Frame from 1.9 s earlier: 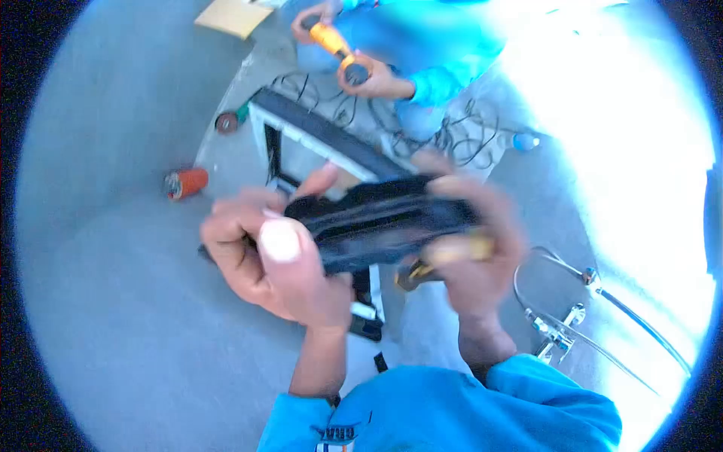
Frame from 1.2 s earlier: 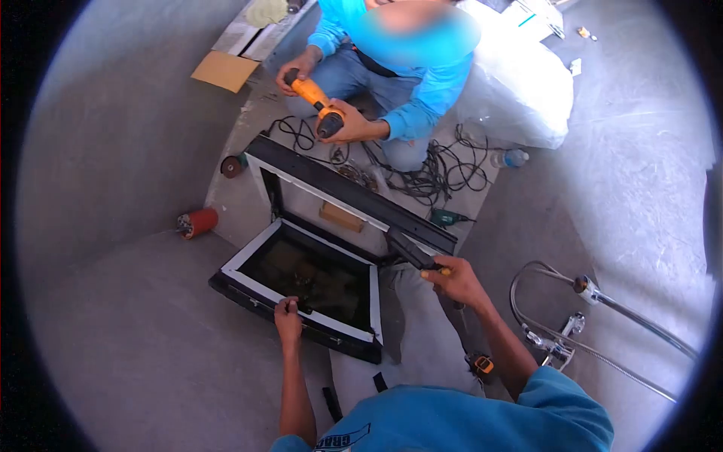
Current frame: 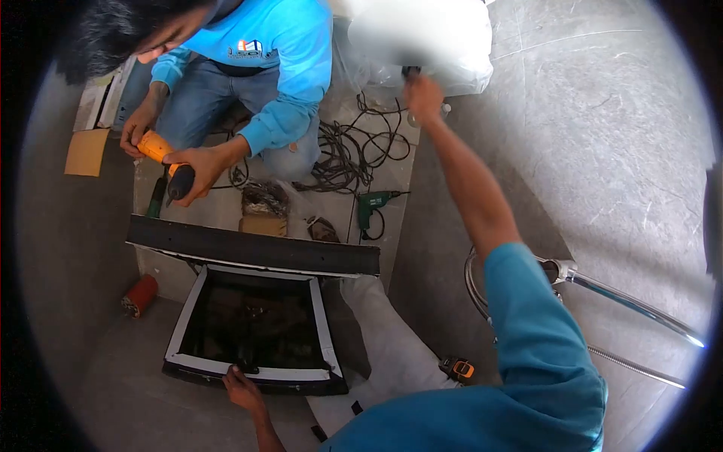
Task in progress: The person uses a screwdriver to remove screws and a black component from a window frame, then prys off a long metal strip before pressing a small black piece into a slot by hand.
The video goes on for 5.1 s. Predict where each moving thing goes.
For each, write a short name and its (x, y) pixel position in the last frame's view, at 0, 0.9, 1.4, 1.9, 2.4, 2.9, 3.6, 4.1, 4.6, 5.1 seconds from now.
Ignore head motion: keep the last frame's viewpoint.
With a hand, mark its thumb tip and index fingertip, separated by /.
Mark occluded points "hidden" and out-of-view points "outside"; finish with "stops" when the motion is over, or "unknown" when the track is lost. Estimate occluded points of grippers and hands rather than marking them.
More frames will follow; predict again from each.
yellow and black screwdriver: (411, 115) (274, 332) (244, 328) (247, 329) (247, 330) (253, 329) (254, 331) (246, 338) (261, 329) (252, 335)
small black case: (411, 73) (400, 20) (400, 20) (400, 20) (400, 20) (400, 20) (400, 20) (400, 20) (400, 20) hidden
left hand: (234, 368)/(232, 368) (233, 353)/(233, 348) (250, 357)/(248, 351) (255, 358)/(253, 351) (255, 358)/(254, 354) (256, 358)/(255, 352) (255, 360)/(254, 354) (257, 353)/(256, 348) stops
right hand: (407, 86)/(410, 84) (260, 299)/(261, 295) (225, 293)/(226, 289) (227, 290)/(239, 291) (229, 309)/(259, 308) (260, 327)/(269, 315) (264, 328)/(268, 325) (251, 338)/(254, 325) (271, 322)/(264, 313) (252, 331)/(254, 312)

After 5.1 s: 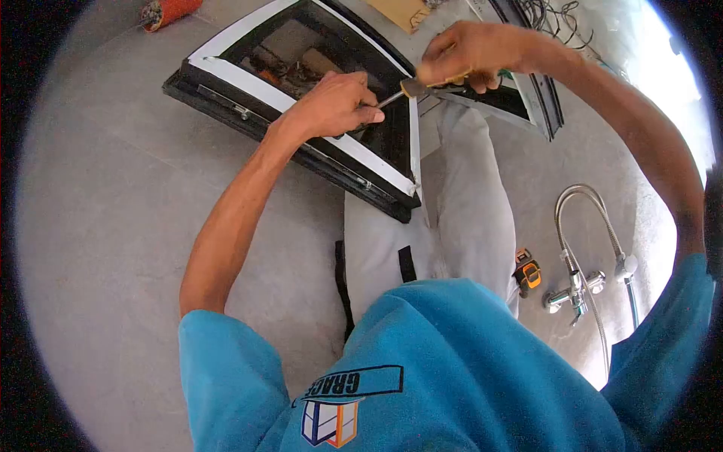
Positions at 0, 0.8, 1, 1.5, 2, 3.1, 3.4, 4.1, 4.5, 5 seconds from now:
yellow and black screwdriver: (412, 87) (420, 90) (398, 72) (417, 84) (426, 88) (406, 74) (417, 74) (402, 69) (416, 73) (416, 76)
left hand: (379, 118)/(367, 110) (389, 117)/(377, 109) (388, 102)/(374, 98) (390, 110)/(378, 100) (392, 111)/(380, 100) (389, 101)/(377, 93) (392, 98)/(383, 89) (383, 100)/(368, 92) (377, 105)/(370, 96) (379, 107)/(372, 97)
right hand: (433, 82)/(438, 62) (438, 76)/(450, 83) (438, 82)/(428, 61) (427, 58)/(455, 86) (447, 57)/(465, 88) (435, 21)/(442, 57) (464, 65)/(450, 66) (443, 19)/(456, 42) (443, 44)/(442, 56) (432, 36)/(431, 47)

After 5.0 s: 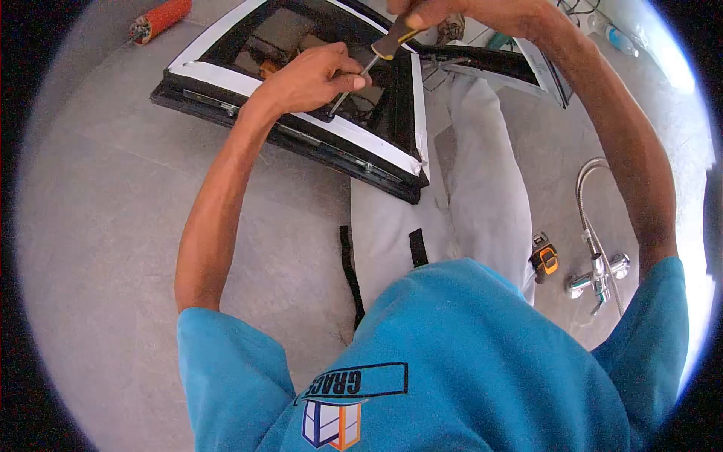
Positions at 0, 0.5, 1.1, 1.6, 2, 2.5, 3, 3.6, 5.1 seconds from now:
yellow and black screwdriver: (386, 46) (393, 46) (395, 45) (402, 51) (398, 53) (428, 61) (414, 43) (462, 114) (345, 112)
black window handle: (322, 114) (323, 113) (328, 98) (342, 68) (342, 70) (332, 74) (332, 77) (336, 72) (321, 95)
left hand: (362, 85)/(356, 75) (367, 88)/(352, 74) (333, 119)/(336, 90) (324, 107)/(320, 98) (321, 106)/(319, 103) (324, 114)/(319, 113) (321, 119)/(318, 117) (323, 111)/(321, 109) (295, 84)/(304, 75)
right hand: outside/(402, 12) (414, 10)/(422, 14) (436, 10)/(434, 19) outside/(421, 16) (429, 6)/outside (453, 49)/(435, 1) (432, 21)/(423, 13) (412, 52)/(398, 51) (328, 120)/(338, 114)

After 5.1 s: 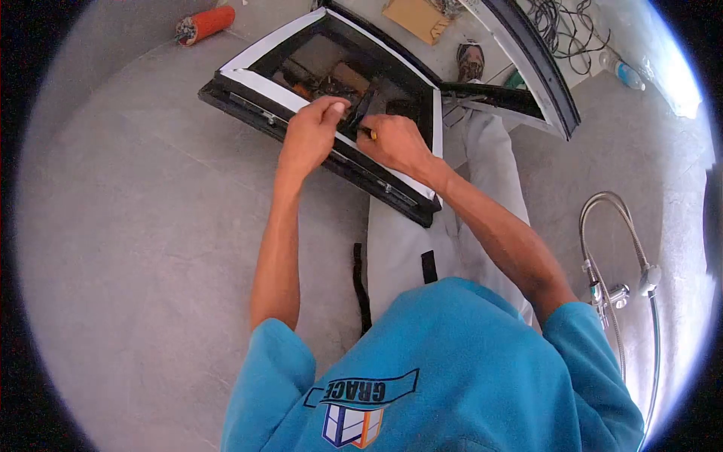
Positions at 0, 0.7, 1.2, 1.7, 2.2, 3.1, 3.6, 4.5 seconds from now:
yellow and black screwdriver: (374, 136) (414, 156) (405, 163) (407, 109) (411, 102) (388, 62) stops
long silver screw: hidden hidden (353, 124) (344, 67) hidden hidden hidden hidden
left hand: (335, 104)/(343, 97) (342, 100)/(345, 105) (335, 87)/(346, 91) (320, 53)/(349, 72) (346, 65)/(358, 67) (353, 111)/(344, 104) (350, 114)/(341, 110) (357, 105)/(342, 103)
right hand: (359, 141)/(368, 136) (367, 128)/(372, 134) (361, 129)/(365, 131) (357, 74)/(358, 71) (362, 34)/(372, 37) outside/(410, 4) (399, 9)/(431, 35) outside

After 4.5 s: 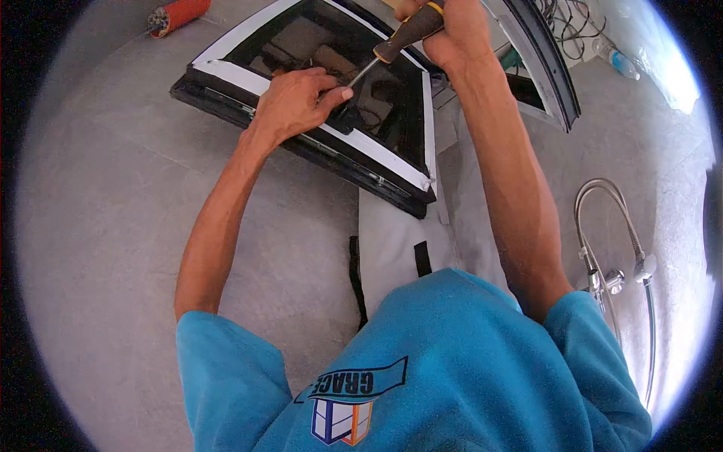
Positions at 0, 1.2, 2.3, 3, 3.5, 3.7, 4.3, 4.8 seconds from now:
yellow and black screwdriver: (389, 50) (387, 55) (375, 49) (376, 44) (376, 42) (377, 43) (382, 43) (382, 47)
black window handle: (347, 115) (346, 118) (344, 109) (345, 108) (344, 107) (344, 108) (362, 119) (348, 108)
left hand: (348, 94)/(330, 92) (347, 98)/(327, 98) (376, 69)/(367, 66) (372, 70)/(359, 70) (370, 67)/(359, 64) (371, 65)/(361, 60) (375, 67)/(366, 57) (368, 75)/(359, 67)
right hand: outside outside outside (347, 68)/(349, 75) (355, 109)/(352, 73) (355, 109)/(355, 74) (395, 146)/(392, 125) (360, 73)/(355, 65)

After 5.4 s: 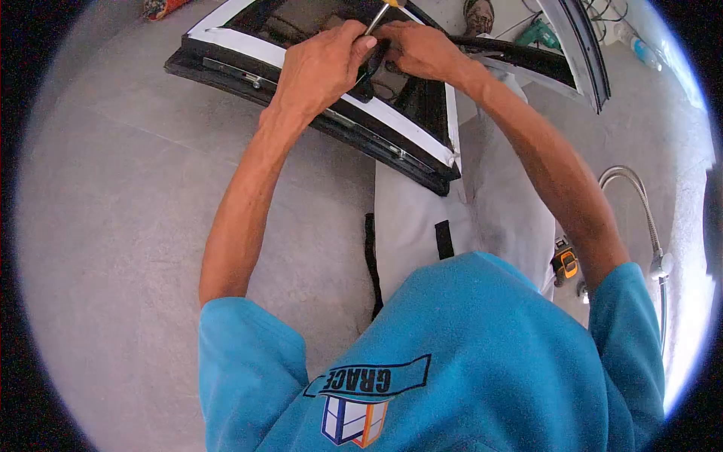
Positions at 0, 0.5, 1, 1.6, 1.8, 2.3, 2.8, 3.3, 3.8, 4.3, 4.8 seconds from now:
yellow and black screwdriver: (389, 6) (398, 13) (404, 5) (410, 3) outside (512, 100) (435, 46) (413, 68) (392, 82) (387, 89) (411, 72)
black window handle: (368, 75) (391, 91) (385, 80) (381, 77) (381, 77) (381, 77) (381, 77) (381, 77) (370, 76) (378, 74) (386, 73)
long silver screw: hidden hidden hidden hidden hidden (379, 46) (396, 35) (380, 83) hidden hidden hidden
left hand: (373, 44)/(359, 41) (377, 43)/(365, 37) (376, 43)/(362, 44) (374, 43)/(356, 47) (383, 33)/(365, 36) (367, 13)/(397, 18) (375, 27)/(384, 20) (317, 31)/(328, 29) (353, 74)/(353, 66) (366, 109)/(371, 97) (360, 106)/(365, 89)
right hand: (391, 52)/(379, 35) (425, 116)/(432, 105) (418, 86)/(415, 74) outside outside (468, 40)/(457, 19) (406, 51)/(404, 26) (403, 82)/(396, 70) (383, 96)/(382, 84) (372, 100)/(381, 91) (385, 91)/(390, 66)

